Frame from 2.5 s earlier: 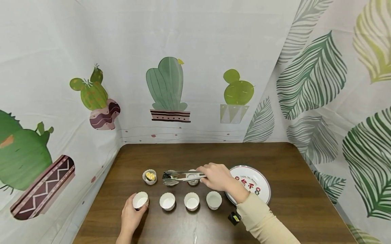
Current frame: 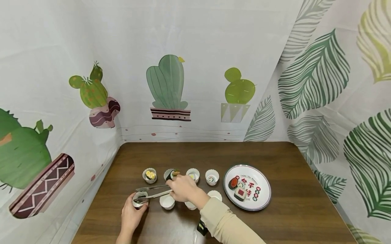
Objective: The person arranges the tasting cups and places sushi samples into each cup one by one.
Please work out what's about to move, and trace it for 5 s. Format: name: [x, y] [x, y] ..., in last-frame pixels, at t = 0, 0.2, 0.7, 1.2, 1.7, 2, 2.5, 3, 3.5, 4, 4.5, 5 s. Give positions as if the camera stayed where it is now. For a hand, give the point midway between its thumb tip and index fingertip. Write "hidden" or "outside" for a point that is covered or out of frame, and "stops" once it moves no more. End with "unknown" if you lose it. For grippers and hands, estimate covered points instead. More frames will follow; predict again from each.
metal tongs: [156, 192] [157, 192] [159, 190] [166, 190] [175, 190] [187, 189] [204, 185] [224, 183] [241, 185] [253, 193] [259, 197] [259, 198]
right hand: [171, 189] [172, 189] [174, 187] [180, 188] [192, 188] [201, 189] [219, 187] [239, 188] [257, 191] [270, 199] [277, 204] [277, 204]

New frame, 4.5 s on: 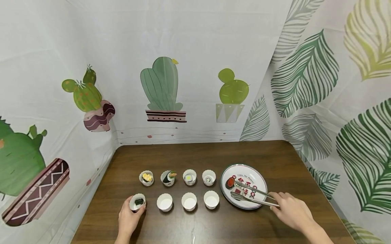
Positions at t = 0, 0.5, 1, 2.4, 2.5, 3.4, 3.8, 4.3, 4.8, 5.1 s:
left hand: [138, 203] [138, 203] [138, 202] [138, 202] [138, 202] [135, 200] [141, 196] [152, 195] [163, 197] [166, 199]

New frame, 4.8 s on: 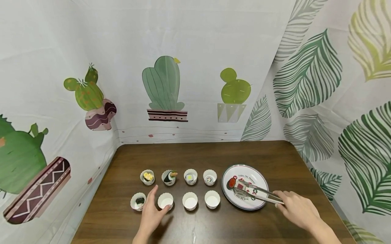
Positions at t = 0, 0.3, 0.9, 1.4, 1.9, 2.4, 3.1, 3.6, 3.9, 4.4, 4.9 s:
metal tongs: [258, 193] [257, 192] [250, 187] [238, 183] [222, 181] [206, 182] [188, 189] [183, 194] stops
square sushi with red center: [240, 188] [238, 186] [231, 183] [219, 179] [203, 179] [188, 181] [171, 189] [166, 195] [165, 198] [165, 199] [165, 201]
right hand: [277, 200] [275, 199] [267, 194] [254, 188] [239, 185] [223, 184] [205, 189] [200, 193] stops

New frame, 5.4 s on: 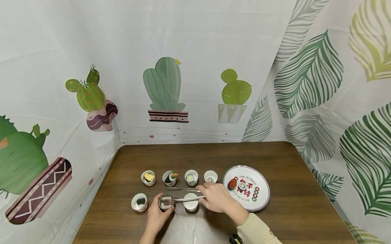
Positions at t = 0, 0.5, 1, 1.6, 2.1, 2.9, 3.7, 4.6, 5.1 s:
metal tongs: [184, 195] [192, 191] [204, 189] [221, 185] [235, 180] [254, 185] [260, 191] stops
white paper tasting cup: [191, 202] [191, 202] [191, 202] [196, 195] stops
left hand: [168, 201] [168, 202] [168, 202] [168, 202] [168, 202] [168, 201] [171, 195] [189, 196] [195, 196]
right hand: [200, 194] [208, 191] [220, 189] [237, 187] [250, 185] [272, 192] [277, 198] stops

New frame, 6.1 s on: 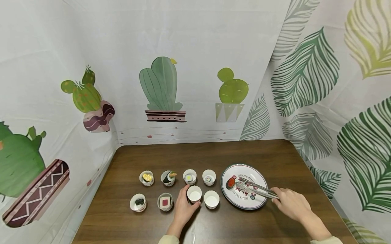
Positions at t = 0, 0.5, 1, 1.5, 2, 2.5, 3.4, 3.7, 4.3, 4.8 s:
metal tongs: [258, 189] [258, 189] [258, 188] [258, 187] [259, 184] [251, 181] [228, 181] [221, 184] [211, 190] [206, 196]
round white sushi roll: [240, 184] [240, 184] [240, 183] [240, 182] [241, 178] [233, 175] [209, 177] [203, 180] [193, 189] [189, 196]
right hand: [274, 196] [274, 196] [273, 195] [274, 194] [276, 191] [269, 188] [243, 186] [237, 188] [227, 194] [224, 198]

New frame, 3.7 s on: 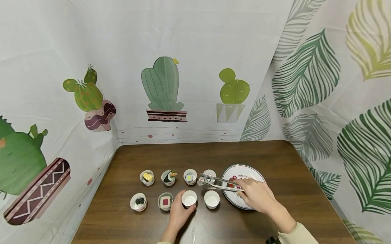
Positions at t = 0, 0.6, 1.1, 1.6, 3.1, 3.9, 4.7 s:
metal tongs: [222, 184] [212, 190] [207, 195] [207, 197] [221, 188] [238, 184] [250, 188]
round white sushi roll: [203, 180] [193, 189] [190, 195] stops
right hand: [237, 188] [228, 194] [224, 197] [223, 198] [236, 191] [255, 190] [266, 195]

